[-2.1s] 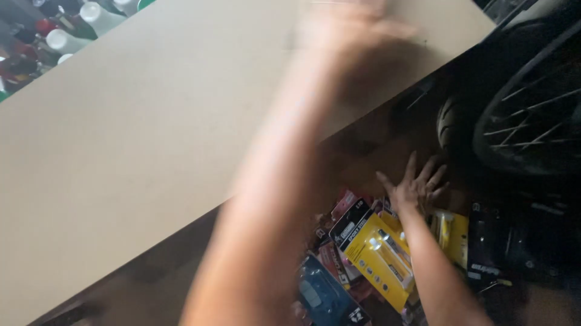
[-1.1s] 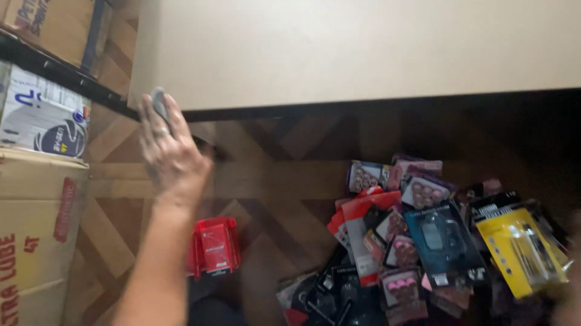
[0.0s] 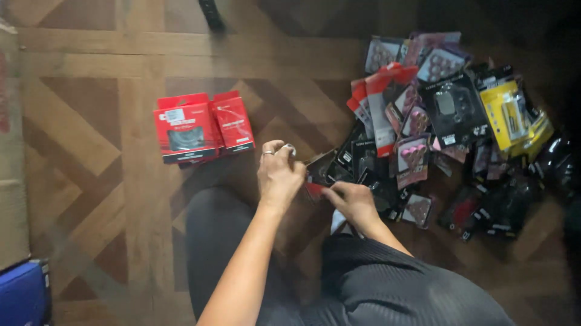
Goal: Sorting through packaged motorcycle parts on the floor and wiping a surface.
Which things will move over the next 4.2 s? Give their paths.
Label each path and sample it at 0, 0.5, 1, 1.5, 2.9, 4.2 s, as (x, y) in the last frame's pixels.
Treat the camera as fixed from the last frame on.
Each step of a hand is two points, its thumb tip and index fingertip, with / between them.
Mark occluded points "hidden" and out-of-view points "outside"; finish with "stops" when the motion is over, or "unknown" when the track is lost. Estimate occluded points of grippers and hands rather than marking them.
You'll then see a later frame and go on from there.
grey-white wiping cloth: (289, 151) hidden hidden hidden (300, 209) hidden
left hand: (297, 163)/(294, 152) (307, 189)/(299, 177) (304, 190)/(301, 183) (302, 194)/(298, 185) (319, 201)/(310, 191) (323, 176)/(315, 165)
right hand: (327, 193)/(330, 192) (325, 201)/(327, 212) (327, 205)/(329, 215) (328, 212)/(329, 218) (318, 199)/(324, 175) (333, 198)/(341, 163)

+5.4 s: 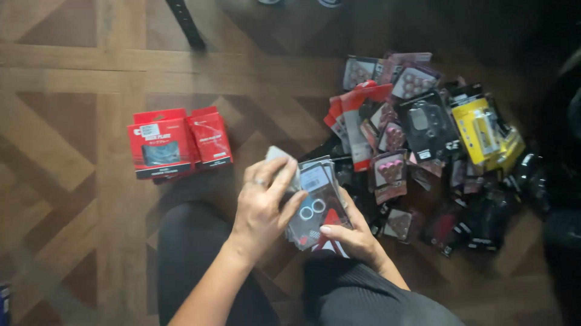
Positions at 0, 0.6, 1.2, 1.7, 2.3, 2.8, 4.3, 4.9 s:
grey-white wiping cloth: (281, 163) (267, 195) (301, 229) (299, 240) hidden hidden hidden hidden
stack of black carded ring packs: (315, 204) (307, 193) (313, 190) (318, 196) (318, 197) (317, 195) (325, 197) (327, 198)
left hand: (307, 196)/(296, 165) (263, 187)/(270, 183) (332, 211)/(297, 183) (314, 218)/(311, 193) (307, 209)/(307, 191) (307, 205)/(308, 202) (307, 207)/(308, 206) (311, 210)/(313, 210)
right hand: (321, 230)/(326, 186) (314, 225)/(323, 182) (314, 224)/(322, 186) (308, 238)/(334, 173) (306, 233)/(334, 177) (306, 236)/(331, 178) (315, 218)/(337, 177) (318, 222)/(336, 177)

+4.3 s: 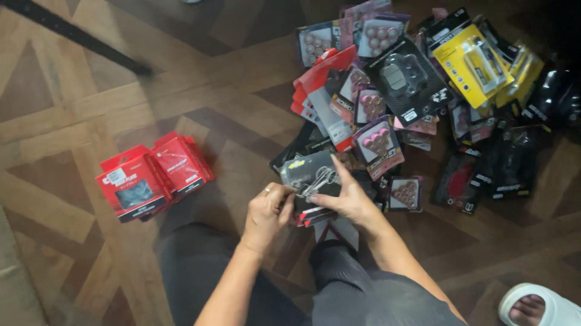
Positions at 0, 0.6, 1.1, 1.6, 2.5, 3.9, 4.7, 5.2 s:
grey-white wiping cloth: hidden hidden hidden (299, 180) hidden hidden (310, 213) (280, 232)
stack of black carded ring packs: (311, 184) (315, 184) (320, 185) (323, 183) (329, 175) (318, 186) (321, 203) (347, 181)
left hand: (292, 198)/(292, 196) (299, 199)/(301, 199) (306, 204)/(305, 193) (306, 189)/(309, 188) (316, 194)/(309, 187) (309, 211)/(301, 209) (313, 221)/(296, 231) (261, 187)/(279, 187)
right hand: (304, 207)/(324, 159) (309, 210)/(325, 159) (309, 211)/(330, 157) (317, 203)/(335, 156) (322, 200)/(347, 146) (322, 207)/(331, 176) (332, 202)/(324, 185) (362, 180)/(347, 168)

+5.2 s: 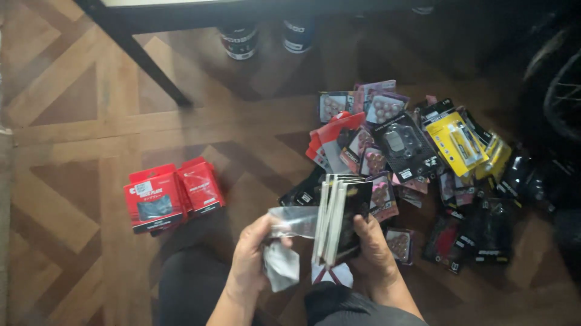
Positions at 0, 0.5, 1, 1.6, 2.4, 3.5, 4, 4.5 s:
grey-white wiping cloth: (281, 264) (290, 295) hidden hidden (298, 273) hidden hidden hidden
stack of black carded ring packs: (342, 220) (338, 213) (309, 222) (301, 221) (302, 229) (303, 222) (308, 221) (309, 217)
black packs with white drawing: hidden hidden hidden hidden hidden hidden (274, 221) (264, 206)
clear plastic wrapper: (295, 221) (241, 221) stops
left hand: (267, 221)/(283, 222) (308, 271)/(312, 238) (305, 233)/(306, 225) (311, 244)/(306, 242) (309, 240)/(306, 250) (316, 243)/(288, 208) (268, 235)/(255, 223) (252, 217)/(256, 211)
right hand: (356, 220)/(342, 210) (340, 221)/(342, 205) (320, 216)/(320, 198) (310, 251)/(298, 216) (320, 263)/(310, 246) (304, 222)/(298, 215) (319, 207)/(315, 207) (311, 217)/(320, 205)

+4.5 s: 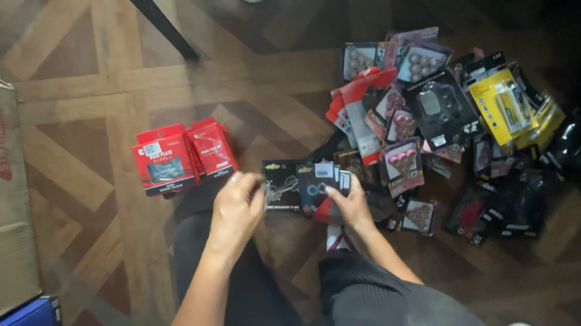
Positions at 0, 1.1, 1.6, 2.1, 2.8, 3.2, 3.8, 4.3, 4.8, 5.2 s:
grey-white wiping cloth: hidden hidden hidden hidden (350, 188) (331, 157) (281, 195) hidden hidden hidden
stack of black carded ring packs: (322, 190) (299, 194) (311, 188) (334, 192) (333, 185) (339, 184) (339, 186) (329, 184) stops
left hand: (263, 192)/(267, 186) (305, 211)/(295, 202) (290, 206)/(280, 200) (286, 214)/(279, 214) (343, 214)/(354, 194) (339, 191)/(339, 166) (271, 184)/(273, 178) (306, 208)/(282, 211) (303, 206)/(277, 207) (299, 207)/(281, 204)
right hand: (325, 191)/(334, 178) (300, 200)/(309, 180) (322, 193)/(324, 181) (346, 186)/(344, 183) (353, 183)/(349, 179) (354, 179)/(351, 176) (348, 187)/(353, 175) (343, 190)/(347, 165) (341, 192)/(342, 164) (325, 198)/(321, 180)

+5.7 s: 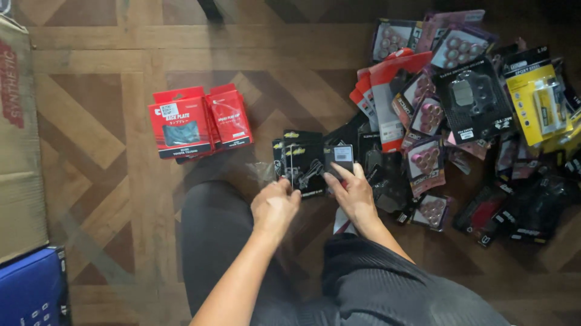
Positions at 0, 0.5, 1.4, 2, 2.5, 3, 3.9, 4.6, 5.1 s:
grey-white wiping cloth: hidden (337, 205) (332, 181) hidden hidden (288, 213) (322, 149) hidden hidden
left hand: (299, 194)/(291, 196) (335, 186)/(331, 186) (337, 202)/(339, 196) (296, 178)/(270, 184) (286, 189)/(268, 180) (293, 181)/(289, 174) (334, 176)/(336, 153) (275, 165)/(271, 174) (271, 162)/(263, 144)
right hand: (324, 178)/(329, 165) (346, 168)/(342, 163) (354, 170)/(349, 168) (345, 172)/(352, 157) (346, 172)/(345, 152) (340, 171)/(334, 159) (346, 166)/(342, 158) stops

